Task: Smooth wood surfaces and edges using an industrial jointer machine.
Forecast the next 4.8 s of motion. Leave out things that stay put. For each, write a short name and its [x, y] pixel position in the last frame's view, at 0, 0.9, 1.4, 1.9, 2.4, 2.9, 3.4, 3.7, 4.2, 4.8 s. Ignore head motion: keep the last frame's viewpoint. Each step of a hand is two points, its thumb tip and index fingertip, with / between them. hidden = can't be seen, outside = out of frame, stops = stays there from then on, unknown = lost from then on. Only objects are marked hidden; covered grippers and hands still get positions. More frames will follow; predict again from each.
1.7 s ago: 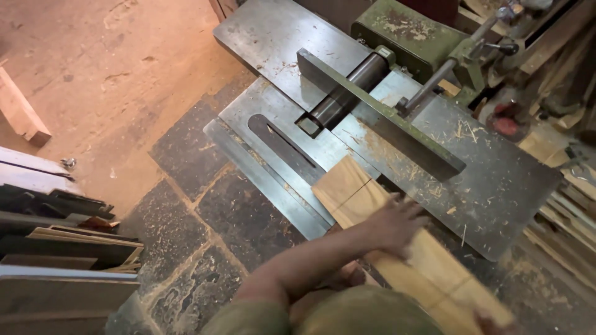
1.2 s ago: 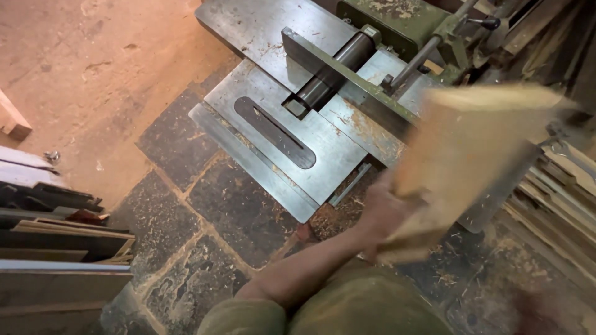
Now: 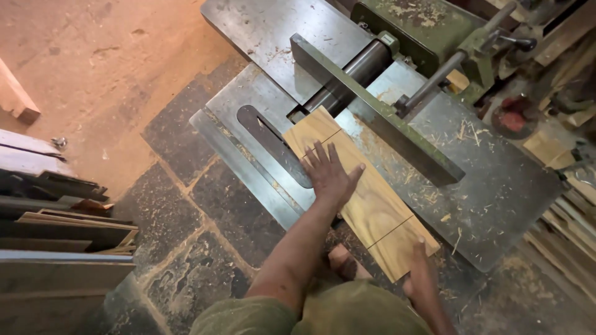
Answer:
light wooden board with two cut lines: [359, 193] [359, 178] [358, 175] [342, 221] [297, 176] [284, 184] [285, 181] [281, 176] [279, 167] [271, 157]
left hand: [364, 165]/[328, 142] [359, 150]/[322, 131] [358, 146]/[322, 127] [322, 220]/[289, 195] [239, 174]/[210, 169] [226, 207]/[199, 201] [246, 174]/[241, 194] [245, 165]/[243, 186] [241, 159]/[238, 179] [234, 151]/[230, 170]
right hand: [424, 240]/[408, 254] [422, 218]/[416, 230] [421, 213]/[413, 218] [405, 254]/[408, 256] [334, 204]/[343, 181] [289, 188]/[284, 161] [284, 184]/[279, 156] [280, 179]/[275, 151] [274, 170]/[270, 142] [267, 161]/[263, 133]

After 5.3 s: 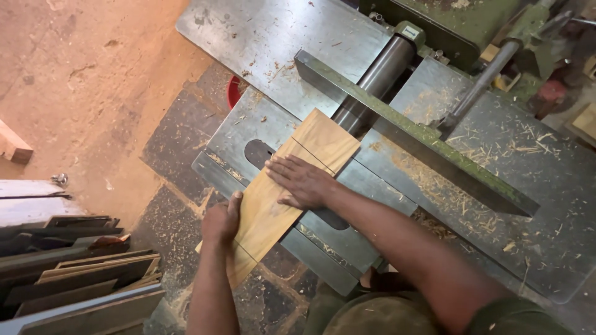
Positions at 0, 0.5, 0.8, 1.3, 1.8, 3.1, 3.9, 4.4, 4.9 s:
light wooden board with two cut lines: [281, 194] [270, 185] [254, 176] [305, 231] [343, 239] [313, 195] [292, 179] [278, 172] [296, 201]
left hand: [238, 191]/[236, 211] [226, 182]/[224, 200] [213, 171]/[213, 191] [256, 231]/[254, 233] [294, 243]/[276, 255] [258, 206]/[259, 226] [239, 189]/[238, 215] [226, 178]/[226, 206] [243, 209]/[241, 231]
right hand: [278, 202]/[269, 169] [266, 190]/[256, 158] [252, 179]/[242, 148] [295, 244]/[286, 208] [341, 237]/[332, 202] [306, 201]/[299, 164] [286, 184]/[279, 147] [272, 176]/[266, 139] [288, 207]/[287, 166]

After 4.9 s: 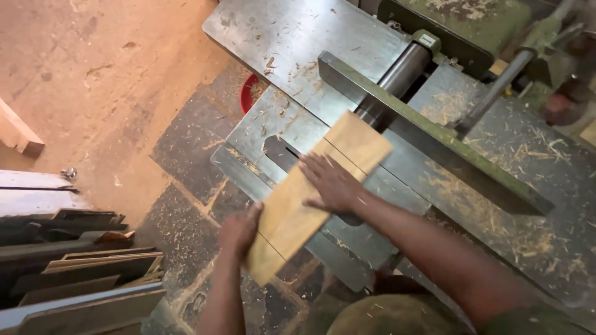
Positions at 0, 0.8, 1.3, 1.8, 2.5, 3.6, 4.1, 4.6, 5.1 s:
light wooden board with two cut lines: [311, 197] [355, 215] [341, 201] [336, 195] [322, 182] [294, 160] [329, 201] [363, 245] [341, 205]
left hand: [259, 203]/[255, 225] [300, 222]/[293, 246] [288, 209]/[280, 233] [282, 203]/[274, 226] [267, 193]/[260, 218] [246, 169]/[235, 195] [271, 193]/[259, 215] [303, 242]/[293, 258] [292, 213]/[283, 233]
right hand: [304, 203]/[304, 163] [347, 221]/[344, 180] [333, 209]/[330, 169] [327, 204]/[324, 163] [313, 192]/[310, 151] [288, 169]/[285, 128] [320, 212]/[324, 166] [354, 251]/[354, 214] [332, 209]/[329, 174]

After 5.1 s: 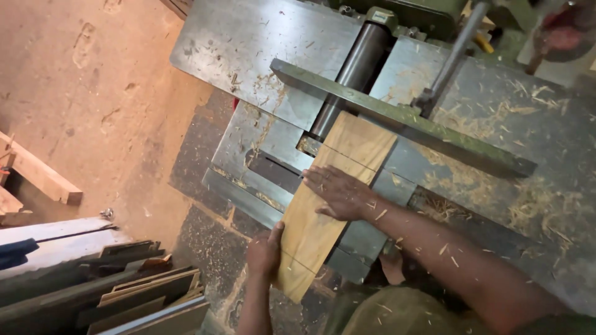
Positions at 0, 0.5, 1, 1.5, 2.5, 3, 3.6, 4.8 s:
light wooden board with two cut lines: [326, 205] [289, 183] [263, 168] [339, 212] [325, 195] [316, 188] [298, 179] [280, 183]
left hand: [280, 221]/[279, 240] [245, 202]/[245, 225] [223, 187]/[224, 203] [284, 226]/[282, 243] [278, 213]/[277, 236] [269, 209]/[268, 232] [252, 201]/[250, 225] [237, 212]/[234, 221]
right hand: [316, 211]/[307, 177] [276, 189]/[268, 156] [252, 173]/[242, 143] [323, 218]/[316, 185] [312, 205]/[304, 170] [302, 199]/[294, 164] [283, 188]/[275, 153] [278, 183]/[263, 168]

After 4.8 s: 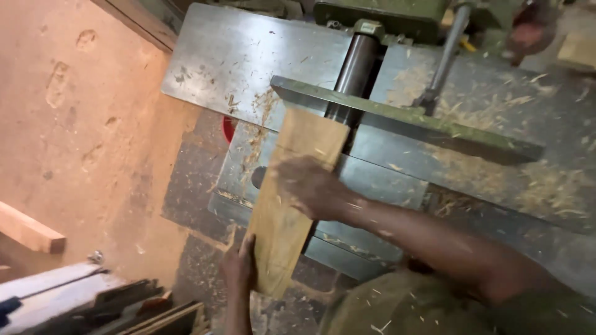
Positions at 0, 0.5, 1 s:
light wooden board with two cut lines: [292, 200] [367, 260] [366, 261]
left hand: [250, 236]/[247, 246] [331, 309]/[295, 304] [331, 309]/[301, 299]
right hand: [294, 200]/[278, 187] [444, 223]/[436, 198] [447, 222]/[436, 199]

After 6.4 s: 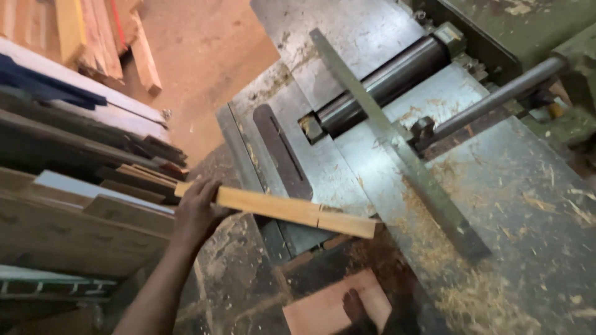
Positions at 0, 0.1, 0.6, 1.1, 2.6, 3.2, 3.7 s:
light wooden board with two cut lines: [277, 208] [272, 207] [277, 201] [273, 197] [265, 196] [232, 216] [265, 230]
left hand: [236, 210]/[216, 182] [238, 211]/[219, 183] [245, 212]/[225, 190] [246, 207]/[225, 192] [244, 182]/[221, 182] [223, 210]/[217, 187] [278, 253]/[285, 228]
right hand: outside/[489, 333] outside outside outside outside [368, 270]/[372, 246] [276, 269]/[276, 249]

